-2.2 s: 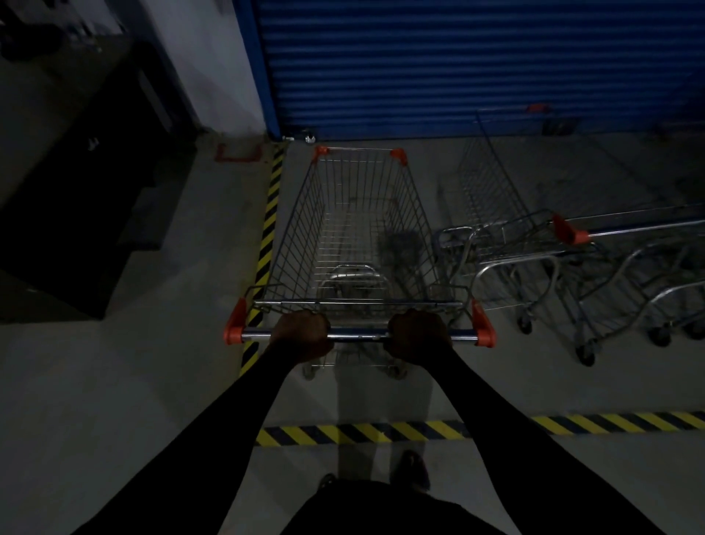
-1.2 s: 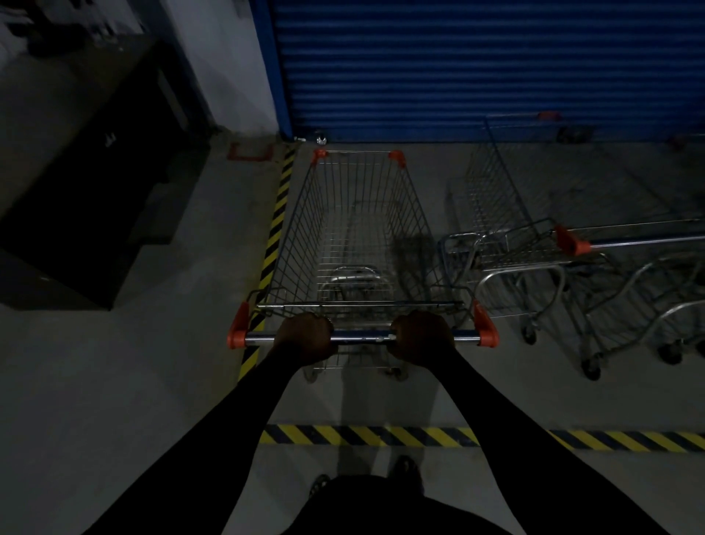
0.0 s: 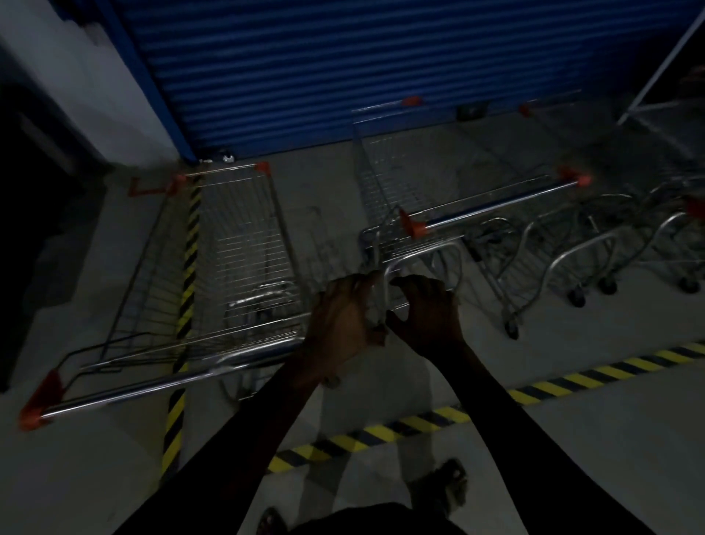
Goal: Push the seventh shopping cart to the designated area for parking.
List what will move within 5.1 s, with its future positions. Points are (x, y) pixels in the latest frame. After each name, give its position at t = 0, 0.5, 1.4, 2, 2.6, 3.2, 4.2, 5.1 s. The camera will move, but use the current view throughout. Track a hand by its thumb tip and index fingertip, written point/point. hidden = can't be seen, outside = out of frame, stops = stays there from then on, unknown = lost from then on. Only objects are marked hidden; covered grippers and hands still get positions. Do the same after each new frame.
wire shopping cart with orange right front corner: (430, 176) (430, 176) (428, 178) (419, 159) (403, 145) (399, 160) (413, 212) (424, 221)
left hand: (384, 331)/(375, 272) (500, 266)/(481, 215) (485, 222)/(467, 215) (468, 195)/(453, 196) (426, 173)/(415, 171) (428, 201)/(411, 205) (461, 290)/(442, 286) (481, 310)/(462, 303)
right hand: (389, 314)/(396, 286) (504, 259)/(505, 223) (536, 223)/(528, 208) (512, 181)/(517, 181) (468, 168)/(472, 169) (477, 185)/(480, 187) (517, 261)/(523, 265) (536, 291)/(546, 287)

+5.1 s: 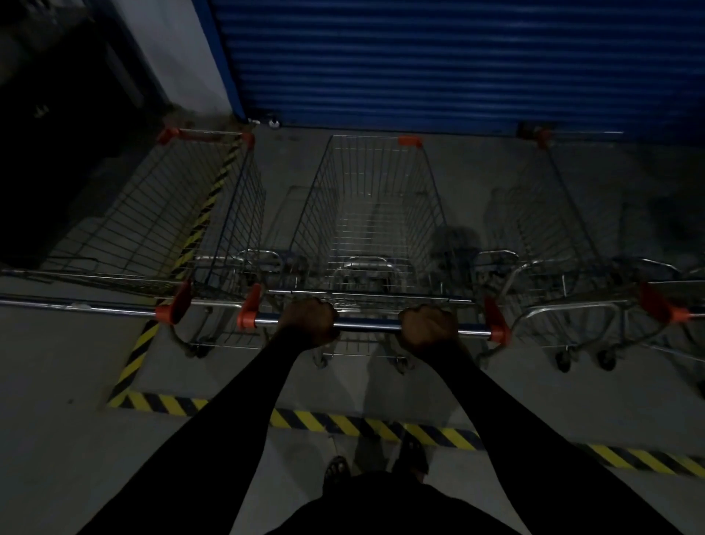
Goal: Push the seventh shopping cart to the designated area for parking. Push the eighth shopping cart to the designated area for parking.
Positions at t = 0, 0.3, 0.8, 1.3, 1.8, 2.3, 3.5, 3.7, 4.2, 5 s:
wire shopping cart with orange left front corner: (606, 221) (606, 221) (606, 221) (606, 221) (606, 221) (606, 221) (642, 225) (632, 224) (615, 227) (575, 185)
left hand: (337, 331)/(327, 319) (333, 324)/(325, 314) (334, 329)/(326, 316) (337, 332)/(329, 320) (344, 342)/(338, 312) (378, 342)/(376, 291) outside outside outside (639, 237)/(613, 230)
right hand: (406, 331)/(413, 330) (397, 334)/(406, 327) (405, 327)/(409, 329) (407, 336)/(413, 335) (393, 344)/(402, 321) (403, 344)/(414, 306) outside outside outside outside

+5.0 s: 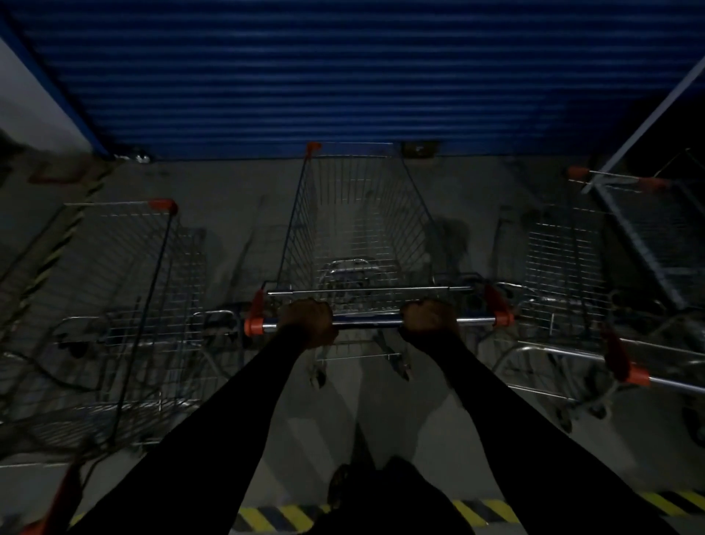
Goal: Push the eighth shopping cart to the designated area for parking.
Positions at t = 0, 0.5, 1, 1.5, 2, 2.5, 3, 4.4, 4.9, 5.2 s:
wire shopping cart with orange left front corner: (361, 234) (345, 190) (337, 185) (342, 213) (345, 249) (346, 283) (347, 318) (347, 310) (347, 306) (347, 305)
left hand: (334, 326)/(319, 315) (311, 271)/(299, 271) (306, 266)/(294, 262) (295, 308)/(287, 298) (305, 366)/(292, 352) (303, 456)/(286, 444) (303, 511)/(292, 485) (286, 508)/(278, 481) (295, 506)/(284, 481) (295, 507)/(284, 482)
right hand: (410, 322)/(413, 325) (380, 256)/(386, 267) (374, 266)/(385, 259) (374, 297)/(385, 297) (387, 368)/(395, 363) (398, 420)/(403, 410) (399, 506)/(410, 493) (384, 504)/(394, 484) (393, 500)/(400, 481) (389, 498)/(399, 477)

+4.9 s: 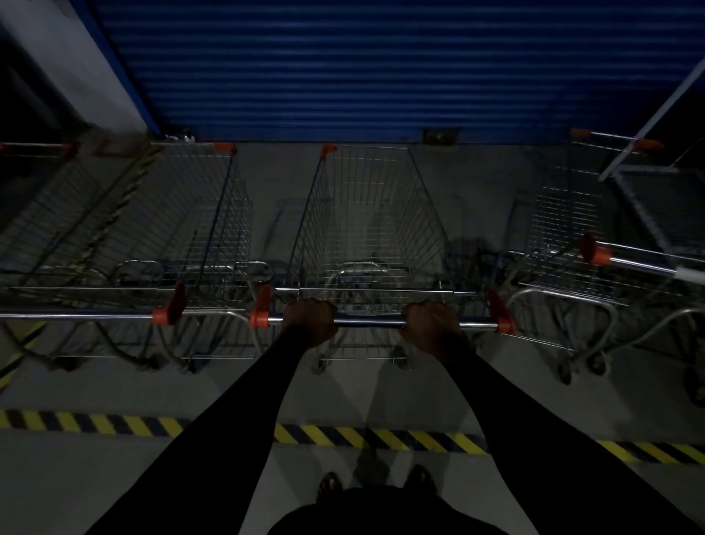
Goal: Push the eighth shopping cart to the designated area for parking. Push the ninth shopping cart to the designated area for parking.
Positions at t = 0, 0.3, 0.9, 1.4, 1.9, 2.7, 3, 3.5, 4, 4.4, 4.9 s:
wire shopping cart with orange left front corner: (371, 232) (371, 231) (370, 232) (351, 229) stops
wire shopping cart with white handle label and two orange corners: (615, 212) (615, 212) (615, 212) (615, 212) (615, 212) (596, 223) (594, 222) (568, 192) (535, 167) (532, 170) (529, 191)
left hand: (332, 325)/(324, 313) (332, 325)/(324, 313) (337, 333)/(330, 305) (417, 323)/(407, 274) (618, 298)/(598, 259) (675, 293)/(665, 265) (661, 289)/(644, 275) (617, 234)/(606, 226) (563, 202)/(558, 193) (572, 194)/(559, 190) (609, 236)/(589, 232)
right hand: (404, 324)/(410, 317) (401, 323)/(409, 316) (391, 334)/(396, 312) (441, 315)/(449, 288) (623, 294)/(618, 274) outside outside (695, 231)/(699, 238) (631, 192)/(634, 192) (631, 213)/(644, 206) (672, 230)/(679, 232)

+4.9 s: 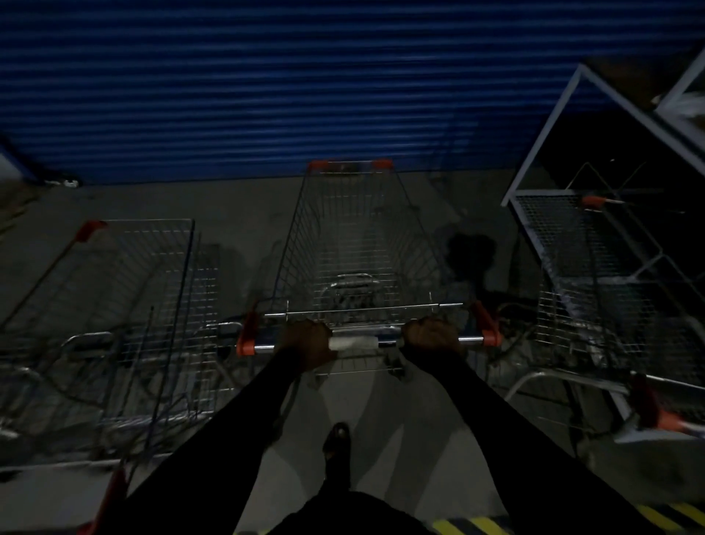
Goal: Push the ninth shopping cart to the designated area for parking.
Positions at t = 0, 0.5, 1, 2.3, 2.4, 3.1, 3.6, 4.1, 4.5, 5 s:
wire shopping cart with white handle label and two orange corners: (357, 252) (338, 287) (331, 314) (382, 319) (382, 317) (354, 319) (363, 322) stops
left hand: (337, 352)/(324, 343) (330, 438)/(306, 426) (293, 515)/(279, 492) (362, 513)/(342, 492) (360, 511)/(342, 489) outside/(294, 522) (341, 518)/(324, 493) (335, 514)/(317, 491) (337, 515)/(318, 491) (342, 534)/(328, 494)
right hand: (413, 337)/(417, 342) (407, 406)/(413, 417) (396, 480)/(400, 496) (467, 501)/(472, 514) (464, 500)/(470, 513) (423, 483)/(431, 501) (444, 487)/(452, 504) (429, 484)/(439, 499) (432, 488)/(442, 500) (429, 504)/(439, 497)

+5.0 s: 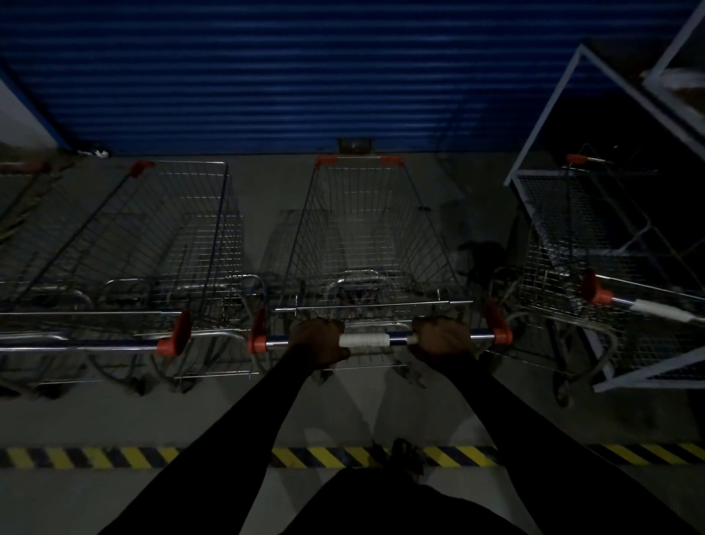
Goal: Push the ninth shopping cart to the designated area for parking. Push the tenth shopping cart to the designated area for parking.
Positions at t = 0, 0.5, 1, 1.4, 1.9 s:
wire shopping cart with white handle label and one orange corner: (615, 234) (615, 234) (615, 234) (615, 234) (597, 245)
left hand: (349, 354)/(340, 333) (387, 360)/(382, 310) (533, 372)/(539, 314) (701, 365)/outside (682, 339)/(667, 306)
right hand: (414, 339)/(422, 336) (412, 355)/(424, 316) (547, 355)/(563, 324) (700, 348)/outside outside

